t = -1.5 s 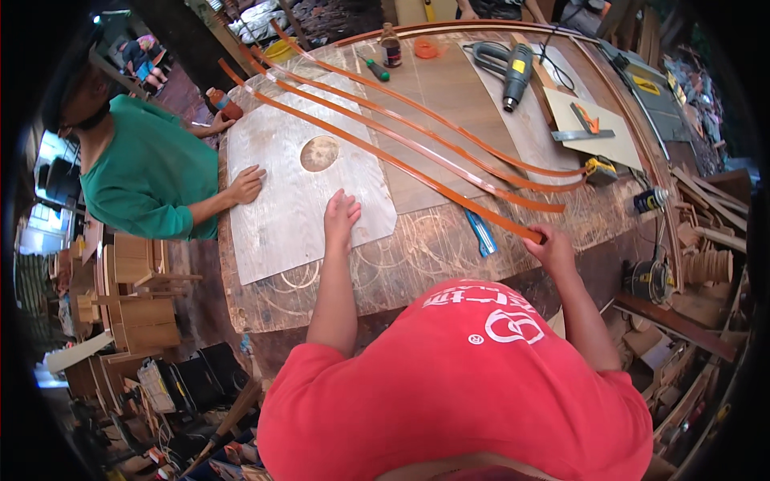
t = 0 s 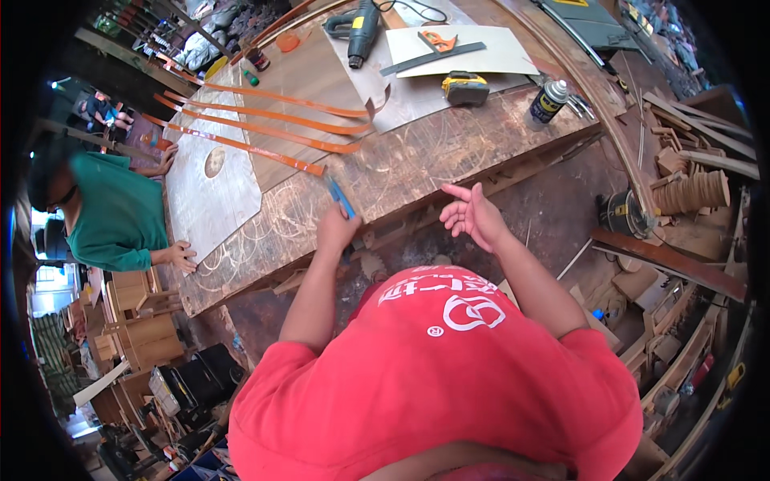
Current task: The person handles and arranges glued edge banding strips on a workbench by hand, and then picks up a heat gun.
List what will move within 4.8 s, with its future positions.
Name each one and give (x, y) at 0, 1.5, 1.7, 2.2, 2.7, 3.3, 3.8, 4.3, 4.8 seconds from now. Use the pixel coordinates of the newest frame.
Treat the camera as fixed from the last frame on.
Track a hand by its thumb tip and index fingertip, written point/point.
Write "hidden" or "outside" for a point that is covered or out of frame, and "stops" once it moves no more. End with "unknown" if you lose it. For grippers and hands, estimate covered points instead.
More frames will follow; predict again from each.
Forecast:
blue utility knife: (340, 198) (434, 143) stops
gray heat gun: (360, 29) (360, 29) (358, 30) (360, 45) outside hidden (519, 124) (319, 338) (278, 329)
left hand: (358, 216)/(344, 216) (274, 226)/(311, 174) (341, 236)/(339, 209) (383, 286)/(381, 281) (298, 286)/(325, 275) (264, 306)/(295, 258) (423, 349)/(398, 156) (304, 422)/(316, 310) (229, 360)/(277, 281)
right hand: (479, 180)/(444, 186) (396, 79)/(391, 42) (369, 37)/(351, 27) (362, 33)/(348, 38) outside unknown

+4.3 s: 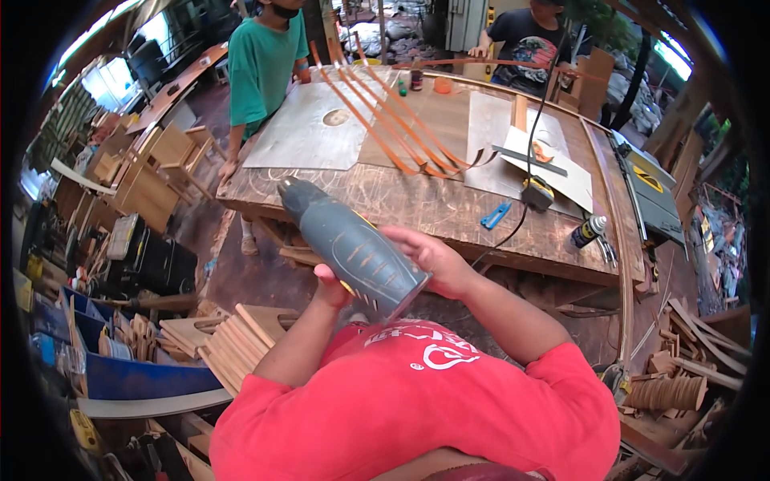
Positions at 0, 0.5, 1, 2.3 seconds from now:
gray heat gun: (353, 250) (296, 205) (367, 198) hidden
left hand: (313, 269)/(380, 221) (285, 200)/(355, 196) (362, 185)/(395, 221) (405, 309)/(413, 305)
right hand: (404, 250)/(380, 229) (328, 276)/(299, 238) (417, 246)/(367, 232) unknown

